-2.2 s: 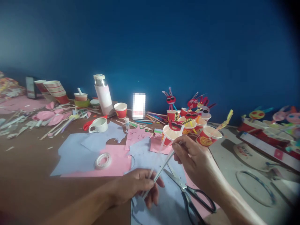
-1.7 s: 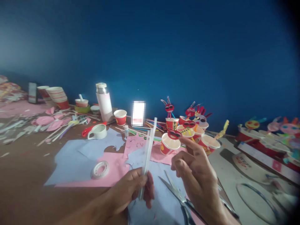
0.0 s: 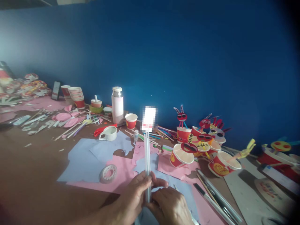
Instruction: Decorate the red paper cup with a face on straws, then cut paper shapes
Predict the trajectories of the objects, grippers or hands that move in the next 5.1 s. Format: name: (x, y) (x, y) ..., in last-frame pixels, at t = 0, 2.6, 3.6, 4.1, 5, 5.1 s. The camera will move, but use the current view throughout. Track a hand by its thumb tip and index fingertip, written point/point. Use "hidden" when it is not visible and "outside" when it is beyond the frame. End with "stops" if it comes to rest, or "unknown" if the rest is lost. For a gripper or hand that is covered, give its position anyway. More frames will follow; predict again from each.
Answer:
bunch of translucent white straws: (148, 165) (148, 161) (137, 194) (135, 190) (135, 197) (134, 197)
black-handled scissors: (193, 219) (193, 219) hidden hidden (175, 205) (176, 207)
left hand: (155, 176)/(154, 181) (152, 151)/(154, 155) (155, 182)/(152, 193) (152, 181)/(150, 194) (153, 190)/(150, 201) (152, 189)/(150, 201)

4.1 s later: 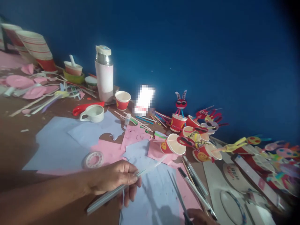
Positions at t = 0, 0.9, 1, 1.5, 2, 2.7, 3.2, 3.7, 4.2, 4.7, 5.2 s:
bunch of translucent white straws: (123, 186) (122, 194) (122, 194) (121, 195) (121, 196) (114, 199) (127, 179) (139, 175) (156, 175) (153, 163) (156, 166)
black-handled scissors: hidden (160, 191) (160, 191) (159, 191) (158, 192) (164, 190) (169, 188) (175, 195) (182, 200) stops
left hand: (142, 177)/(139, 188) (143, 186)/(139, 199) (142, 185)/(139, 199) (141, 185)/(139, 200) (141, 185)/(139, 200) (140, 184)/(139, 198) (140, 160)/(141, 166) (146, 153)/(148, 154) (166, 153)/(168, 155) (163, 143)/(163, 145) (165, 146)/(164, 145)

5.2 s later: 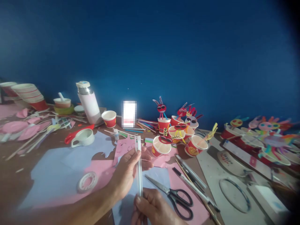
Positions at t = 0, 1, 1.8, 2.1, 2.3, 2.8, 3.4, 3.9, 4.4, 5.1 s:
bunch of translucent white straws: (139, 170) (140, 166) (135, 160) (132, 163) (120, 177) (80, 200) (89, 156) (86, 158) (84, 159) (72, 160)
left hand: (142, 150)/(145, 149) (144, 156)/(146, 159) (140, 153)/(141, 154) (132, 169)/(136, 159) outside outside/(119, 218) (100, 155)/(111, 154) (107, 157)/(110, 154) (105, 154)/(108, 156) (99, 153)/(104, 154)
right hand: (138, 195)/(136, 211) (138, 194)/(134, 203) (141, 183)/(138, 195) (141, 190)/(139, 205) (137, 203)/(140, 224) outside (134, 179)/(130, 182) (135, 160)/(133, 164) (118, 176)/(116, 178) (111, 173)/(109, 174)

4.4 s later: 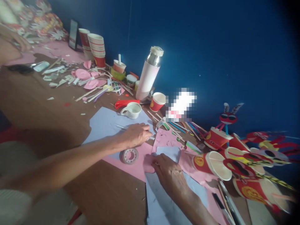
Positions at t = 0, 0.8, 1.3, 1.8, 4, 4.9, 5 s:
bunch of translucent white straws: (129, 130) (124, 128) hidden hidden hidden (148, 137) (148, 137)
red paper cup with red face and striped yellow antennae: (212, 164) (212, 164) (212, 164) (212, 164) (209, 136) (211, 172) (212, 173)
left hand: (149, 136)/(149, 139) (150, 135)/(152, 137) (149, 136)/(151, 140) (154, 137)/(150, 141) (232, 143)/(229, 122) (235, 191)/(233, 149) (237, 193)/(234, 148)
right hand: (156, 164)/(154, 165) (152, 158)/(149, 158) (146, 159)/(144, 159) (149, 209)/(146, 211) unknown

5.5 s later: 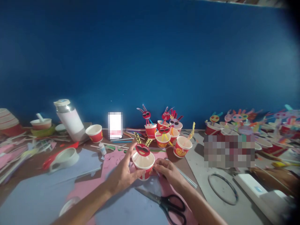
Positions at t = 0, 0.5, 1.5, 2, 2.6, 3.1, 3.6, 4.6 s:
red paper cup with red face and striped yellow antennae: (143, 166) (146, 166) (144, 172) (144, 173) (143, 173) (141, 172) (140, 175) (143, 183)
left hand: (146, 169)/(137, 140) (147, 173)/(140, 144) (136, 168)/(137, 171) (137, 171)/(137, 172) (137, 168)/(138, 168) (132, 168)/(134, 168) (132, 169)/(133, 167) (135, 170)/(138, 161)
right hand: (154, 165)/(155, 171) (155, 170)/(157, 173) (155, 172)/(157, 174) (155, 172)/(157, 174) (153, 172)/(155, 173) (154, 172)/(152, 172) (154, 172)/(152, 171) (158, 175)/(158, 175)

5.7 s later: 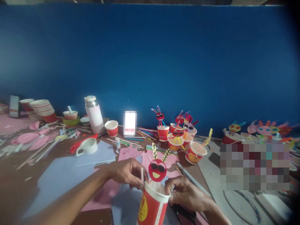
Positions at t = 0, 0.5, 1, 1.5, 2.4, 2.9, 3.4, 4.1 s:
red paper cup with red face and striped yellow antennae: (153, 205) (147, 197) (143, 188) (142, 189) (141, 189) (142, 184) (148, 145) (148, 139)
left hand: (143, 190)/(147, 187) (137, 186)/(139, 187) (132, 176)/(135, 176) (131, 178)/(129, 179) (129, 178)/(129, 177) (130, 173)/(130, 174) (141, 137)/(144, 137) (143, 134)/(147, 133)
right hand: (168, 199)/(167, 199) (163, 188)/(159, 188) (157, 178)/(158, 177) (156, 170)/(157, 175) (156, 169)/(155, 174) (157, 169)/(155, 173) (159, 140)/(155, 139) (156, 136)/(154, 132)

